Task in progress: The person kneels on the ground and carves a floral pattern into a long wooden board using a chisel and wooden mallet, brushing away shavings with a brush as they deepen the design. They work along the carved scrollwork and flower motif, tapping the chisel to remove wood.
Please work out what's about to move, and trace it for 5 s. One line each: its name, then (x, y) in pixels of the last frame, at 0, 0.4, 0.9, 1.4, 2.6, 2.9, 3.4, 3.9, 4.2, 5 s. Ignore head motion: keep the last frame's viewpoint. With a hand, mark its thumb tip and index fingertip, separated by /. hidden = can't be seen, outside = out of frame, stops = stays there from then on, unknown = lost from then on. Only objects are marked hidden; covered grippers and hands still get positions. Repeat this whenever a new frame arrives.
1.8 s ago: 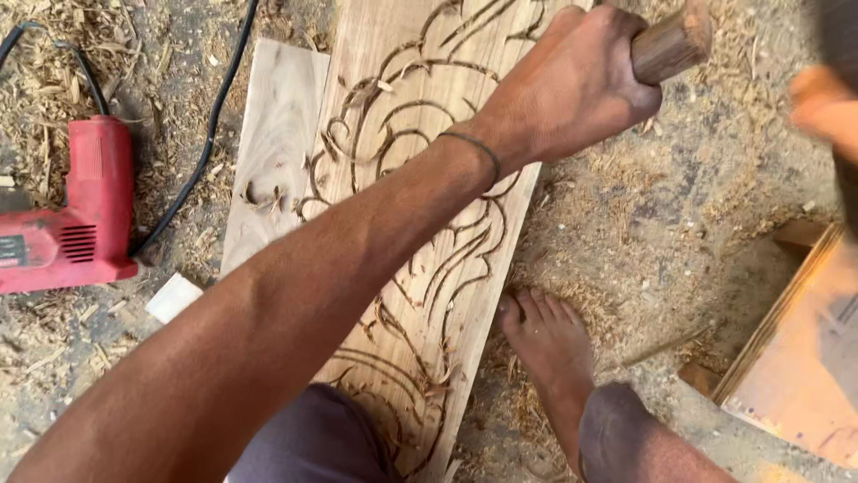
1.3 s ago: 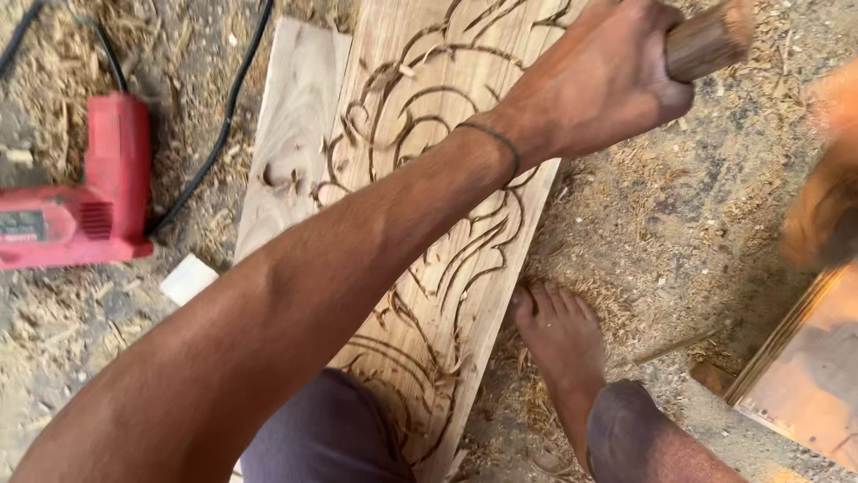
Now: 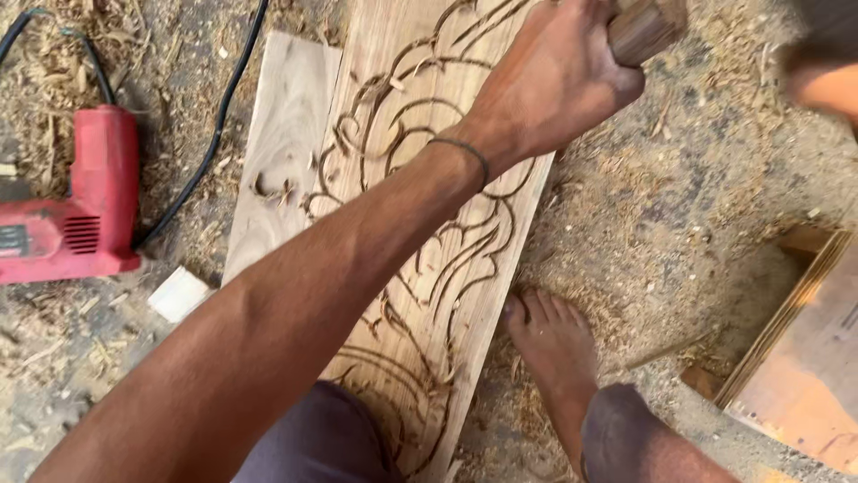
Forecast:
wooden-handled chisel: (639, 34) (636, 25) (631, 19) (620, 31) (569, 24) (572, 33) (556, 21) (550, 18) (547, 21) (453, 35)
dark wooden block mallet: (828, 30) (820, 82) (810, 142) (776, 34) (775, 3) (749, 17) (825, 98) outside (799, 54) outside
left hand: (635, 68)/(637, 1) (612, 68)/(623, 27) (608, 60)/(602, 49) (610, 75)/(616, 4) (581, 57)/(559, 16) (580, 71)/(564, 20) (555, 61)/(539, 8) (556, 51)/outside (544, 67)/(534, 30) (466, 38)/(464, 43)
right hand: (535, 323)/(526, 294) (538, 326)/(526, 295) (546, 332)/(529, 298) (539, 328)/(533, 299) (530, 316)/(543, 294) (541, 319)/(541, 297) (551, 323)/(543, 302) (551, 316)/(557, 300) (535, 290)/(535, 264) (594, 55)/outside

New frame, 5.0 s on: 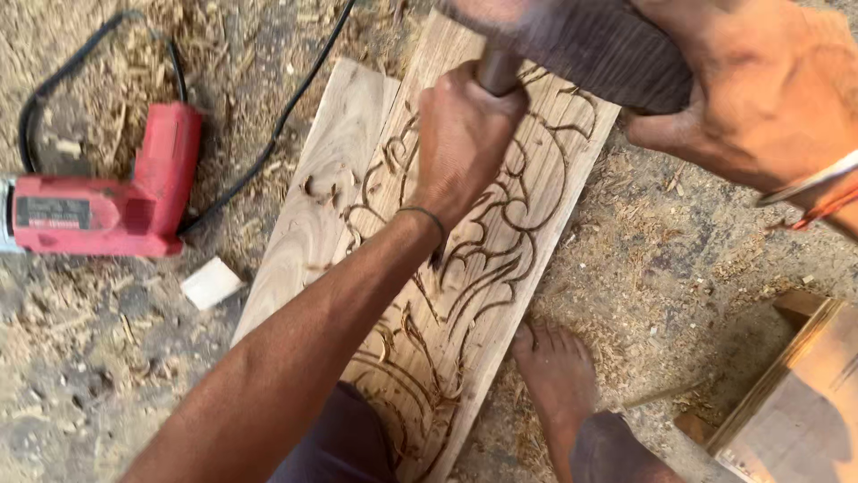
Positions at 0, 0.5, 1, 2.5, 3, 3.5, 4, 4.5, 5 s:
wooden-handled chisel: (493, 78) (425, 153) (350, 265) hidden (360, 228) (256, 336) (283, 478) (320, 423) (463, 205)
dark wooden block mallet: (603, 54) (633, 84) (643, 248) (618, 399) stops
left hand: (505, 82)/(502, 86) (454, 72)/(445, 87) (311, 193)/(312, 225) unknown
right hand: (622, 113)/(652, 20) (601, 139)/(629, 1) (610, 272)/(647, 210) (505, 406)/(479, 357) outside/(565, 451) (535, 248)/(492, 202) (343, 481)/(358, 455) (357, 445)/(378, 444) (472, 239)/(482, 247)

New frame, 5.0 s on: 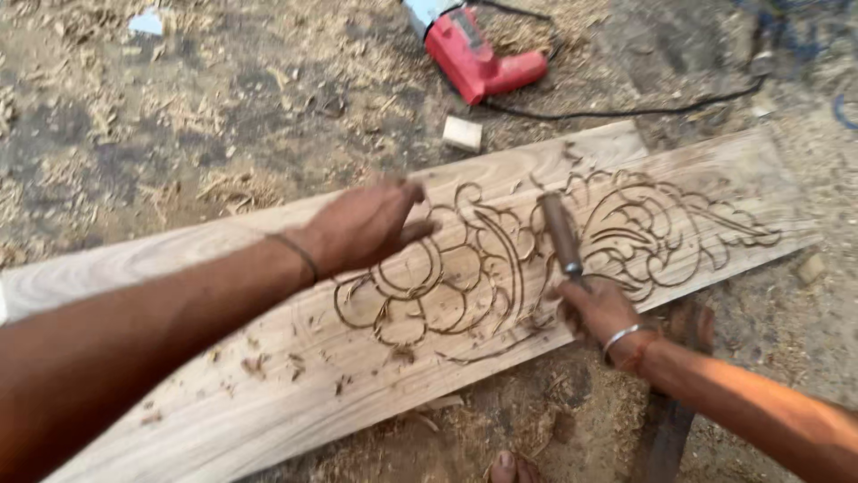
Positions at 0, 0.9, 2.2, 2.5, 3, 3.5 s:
wooden-handled chisel: (570, 262) (511, 277) hidden (444, 300) (451, 299) (459, 274)
left hand: (436, 228)/(411, 208) (417, 296)/(408, 273) (387, 278)/(382, 268) (393, 298)/(386, 287) (399, 295)/(394, 285) (403, 272)/(400, 258)
right hand: (556, 287)/(549, 302) (507, 306)/(508, 322) (485, 286)/(489, 286) (470, 317)/(471, 313) (469, 322)/(474, 315) (482, 297)/(493, 310)

